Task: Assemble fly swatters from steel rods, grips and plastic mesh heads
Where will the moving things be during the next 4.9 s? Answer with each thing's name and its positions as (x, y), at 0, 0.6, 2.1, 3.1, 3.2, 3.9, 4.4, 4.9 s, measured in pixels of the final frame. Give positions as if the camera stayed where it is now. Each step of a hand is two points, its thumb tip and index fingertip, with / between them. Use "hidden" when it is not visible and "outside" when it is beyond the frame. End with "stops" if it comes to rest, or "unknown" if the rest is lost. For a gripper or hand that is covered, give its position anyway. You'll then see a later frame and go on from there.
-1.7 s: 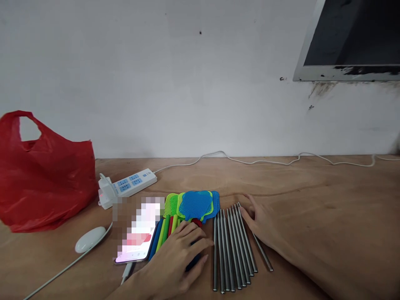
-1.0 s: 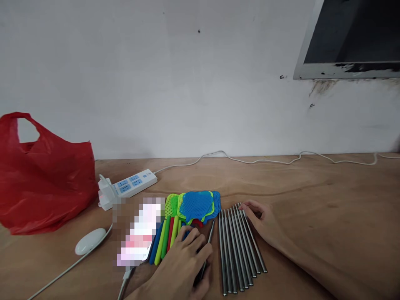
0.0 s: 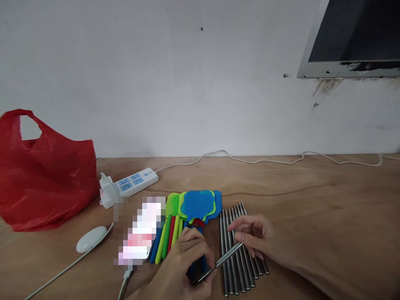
steel rod: (221, 262) (242, 244) (253, 245) (248, 240) (248, 236) (238, 224) (236, 230) (258, 224)
blue grip: hidden hidden (202, 254) (209, 270) (209, 272) (203, 250) (203, 251) (255, 261)
left hand: (207, 267)/(211, 270) (207, 254)/(210, 265) (202, 243)/(201, 238) (207, 278)/(202, 279) (207, 276)/(205, 277) (204, 249)/(205, 250) (208, 251)/(205, 254) (193, 227)/(196, 225)
right hand: (234, 232)/(230, 234) (252, 200)/(252, 210) (253, 197)/(255, 211) (255, 197)/(257, 210) (257, 196)/(258, 209) (258, 198)/(257, 210) (241, 224)/(234, 223) (254, 198)/(249, 208)

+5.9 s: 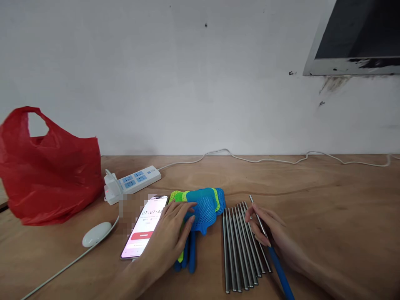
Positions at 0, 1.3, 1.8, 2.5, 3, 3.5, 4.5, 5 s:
steel rod: (262, 228) (263, 226) (255, 247) (245, 254) (248, 250) (247, 254) (257, 239) (259, 237)
blue grip: (281, 275) (280, 272) (297, 284) (298, 290) (306, 291) (306, 297) (293, 282) (295, 279)
blue mesh swatter head: (201, 212) (201, 218) (202, 221) (204, 222) (206, 223) (208, 227) (220, 194) (223, 192)
lime green grip: hidden hidden (141, 244) (111, 288) (111, 288) (111, 288) (145, 248) (175, 231)
left hand: (193, 218)/(198, 205) (206, 237)/(194, 201) (209, 238)/(194, 200) (210, 241)/(197, 204) (202, 226)/(191, 196) (204, 231)/(194, 199) (197, 289)/(174, 286) (198, 264)/(184, 271)
right hand: (254, 202)/(247, 221) (255, 202)/(244, 205) (244, 230)/(231, 239) (238, 250)/(231, 252) (237, 242)/(238, 246) (235, 246)/(232, 247) (243, 222)/(237, 227) (243, 217)/(240, 224)

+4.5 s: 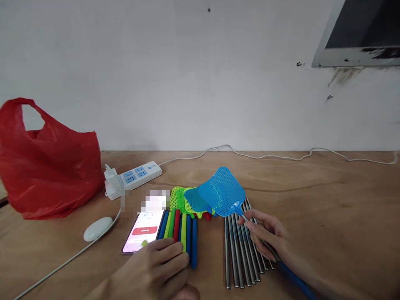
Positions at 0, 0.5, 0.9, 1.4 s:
lime green grip: (146, 245) (176, 227) (177, 232) (178, 225)
left hand: (198, 286)/(176, 282) (199, 260)/(185, 266) (193, 262)/(180, 269) (186, 254)/(185, 254)

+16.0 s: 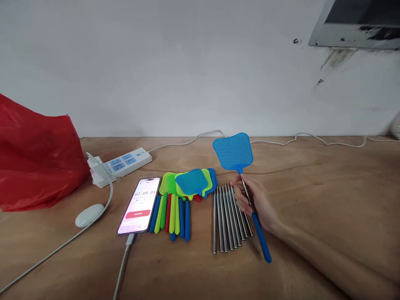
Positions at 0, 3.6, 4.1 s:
blue mesh swatter head: (233, 152) (238, 158) (240, 159)

